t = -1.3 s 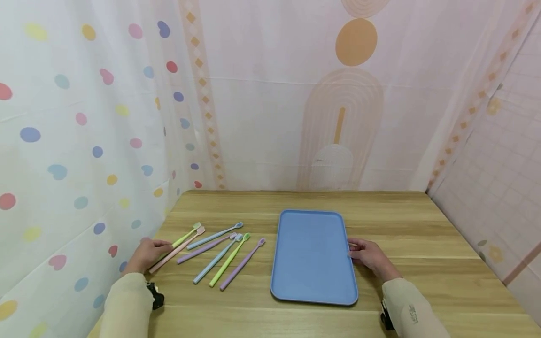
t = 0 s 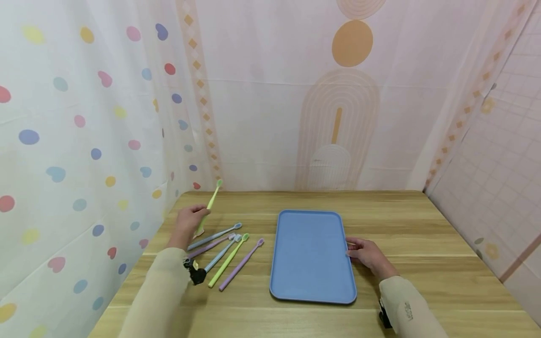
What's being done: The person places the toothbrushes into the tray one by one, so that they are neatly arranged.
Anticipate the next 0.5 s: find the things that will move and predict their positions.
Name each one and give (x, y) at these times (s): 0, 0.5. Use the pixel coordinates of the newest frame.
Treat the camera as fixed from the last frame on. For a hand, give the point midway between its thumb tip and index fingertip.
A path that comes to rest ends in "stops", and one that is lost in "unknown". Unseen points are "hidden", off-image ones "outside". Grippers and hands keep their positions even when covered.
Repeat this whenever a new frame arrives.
green toothbrush: (210, 206) (253, 206)
left hand: (198, 207) (242, 207)

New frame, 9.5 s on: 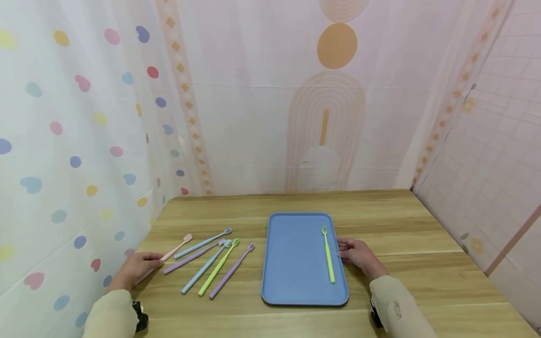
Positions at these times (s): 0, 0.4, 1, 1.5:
pink toothbrush: (164, 258) (165, 253) (172, 235) (197, 223)
left hand: (153, 257) (152, 254) (164, 232) (190, 219)

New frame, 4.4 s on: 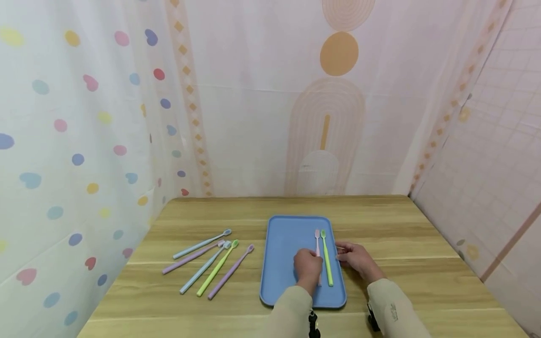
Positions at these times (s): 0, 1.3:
left hand: (306, 257) (289, 234)

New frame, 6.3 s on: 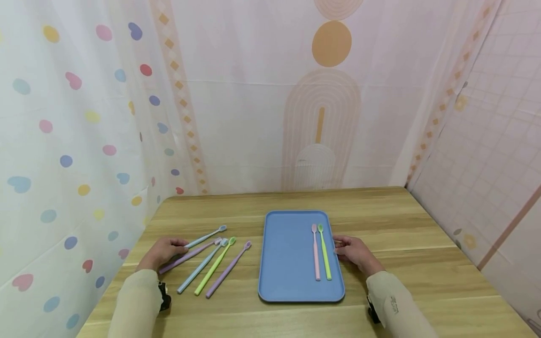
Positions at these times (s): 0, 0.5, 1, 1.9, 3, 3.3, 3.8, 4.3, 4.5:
light blue toothbrush: (199, 240) (195, 229) (204, 222) (240, 219) (284, 242) (290, 246) (302, 250) (305, 251) (306, 251)
left hand: (177, 246) (178, 237) (191, 226) (228, 221) (272, 243) (278, 248) (288, 257) (293, 259) (294, 258)

